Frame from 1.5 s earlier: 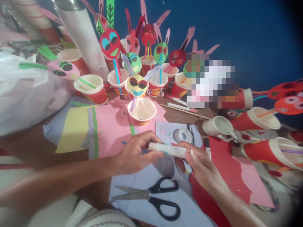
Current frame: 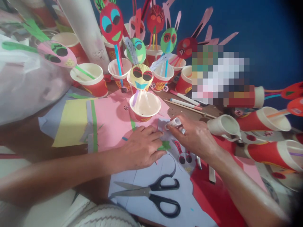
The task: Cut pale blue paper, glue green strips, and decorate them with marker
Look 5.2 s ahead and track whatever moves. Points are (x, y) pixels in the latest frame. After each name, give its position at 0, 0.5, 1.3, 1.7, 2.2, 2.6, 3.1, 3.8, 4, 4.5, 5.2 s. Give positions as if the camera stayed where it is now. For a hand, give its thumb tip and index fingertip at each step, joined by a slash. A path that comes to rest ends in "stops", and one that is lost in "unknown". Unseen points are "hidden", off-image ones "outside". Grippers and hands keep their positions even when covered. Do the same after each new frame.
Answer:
white glue tube: (176, 124) (173, 124) (175, 122) (173, 124) (176, 124) (172, 122) (177, 124) (175, 126) (176, 122) (174, 125) (194, 137)
left hand: (166, 152)/(161, 147) (168, 152)/(159, 146) (167, 152)/(162, 145) (168, 153)/(160, 146) (167, 152)/(161, 146) (167, 153)/(161, 146) (167, 153)/(160, 146) (167, 152)/(161, 145) (167, 153)/(161, 146) (167, 152)/(160, 146) (166, 144)/(170, 137)
right hand: (170, 126)/(173, 125) (167, 126)/(171, 124) (170, 124)/(172, 123) (167, 126)/(171, 125) (170, 127)/(174, 126) (166, 125)/(169, 123) (170, 127)/(174, 125) (168, 129)/(173, 127) (171, 126)/(174, 124) (169, 128)/(171, 127) (194, 137)/(190, 135)

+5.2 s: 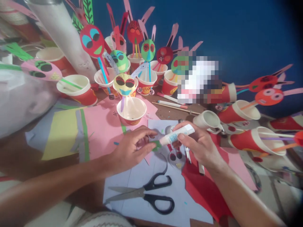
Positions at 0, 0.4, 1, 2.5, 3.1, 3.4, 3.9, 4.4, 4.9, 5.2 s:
white glue tube: (177, 134) (175, 143) (191, 150) (221, 147) (223, 150) (187, 146) (182, 142) (179, 137) stops
small pink paper cutout with black star mark: hidden hidden hidden hidden hidden (191, 168) (197, 159) (193, 152) stops
left hand: (154, 144)/(157, 137) (153, 148)/(159, 149) (151, 148)/(156, 152) (149, 147)/(150, 151) (152, 148)/(154, 153) (188, 163)/(188, 168) (197, 156)/(195, 159) (196, 150)/(192, 153) (194, 148)/(189, 150) (199, 150)/(195, 154)
right hand: (177, 134)/(174, 133) (175, 141)/(172, 141) (194, 157)/(194, 148) (213, 148)/(214, 147) (211, 152)/(209, 149) (186, 157)/(185, 155) (187, 151)/(178, 152) (184, 154)/(185, 158) (188, 149)/(183, 154) (190, 147)/(184, 163)

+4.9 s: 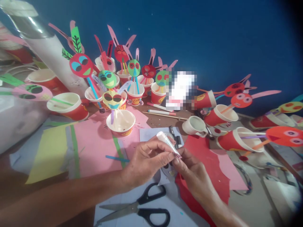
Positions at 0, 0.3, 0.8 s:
right hand: (174, 155)/(172, 162) (177, 154)/(173, 170) (175, 156)/(174, 166)

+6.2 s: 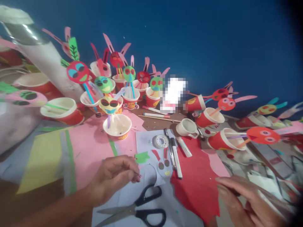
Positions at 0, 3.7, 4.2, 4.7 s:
small pink paper cutout with black star mark: (139, 175) hidden hidden (148, 147)

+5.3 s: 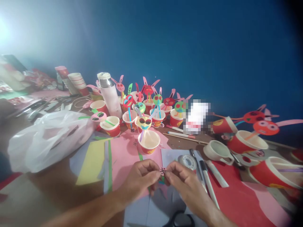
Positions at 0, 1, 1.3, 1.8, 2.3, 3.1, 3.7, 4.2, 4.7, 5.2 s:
small pink paper cutout with black star mark: (163, 171) (170, 159) (166, 146) (163, 145) stops
left hand: (163, 172)/(160, 176) (137, 151)/(138, 149) (146, 146)/(136, 125) (150, 147)/(140, 125) (150, 147)/(141, 126) stops
right hand: (166, 171)/(168, 182) (175, 158)/(176, 164) (169, 146)/(170, 150) (166, 145)/(168, 149) (166, 145)/(168, 149) (165, 145)/(166, 146) (164, 142)/(163, 143) (162, 145)/(162, 148) (162, 146)/(163, 149) (162, 145)/(160, 146)

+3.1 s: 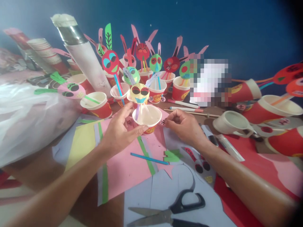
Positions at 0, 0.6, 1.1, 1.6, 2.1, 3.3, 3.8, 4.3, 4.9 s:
paper cup with yellow bunny face: (147, 119) (147, 118) (147, 119) (147, 119) (147, 119) (137, 121) (143, 123) stops
left hand: (147, 126)/(135, 102) (146, 126)/(134, 102) (146, 126)/(136, 103) (147, 126)/(137, 103) (147, 126)/(135, 103) (134, 132)/(121, 99) (140, 134)/(131, 104) (124, 119)/(125, 103) (113, 113)/(116, 109)
right hand: (166, 122)/(168, 122) (166, 118)/(163, 119) (163, 122)/(162, 125) (163, 123)/(164, 127) (162, 122)/(160, 123) (257, 72)/(244, 78) (236, 85)/(223, 95) (218, 94)/(209, 107) (212, 96)/(205, 110)

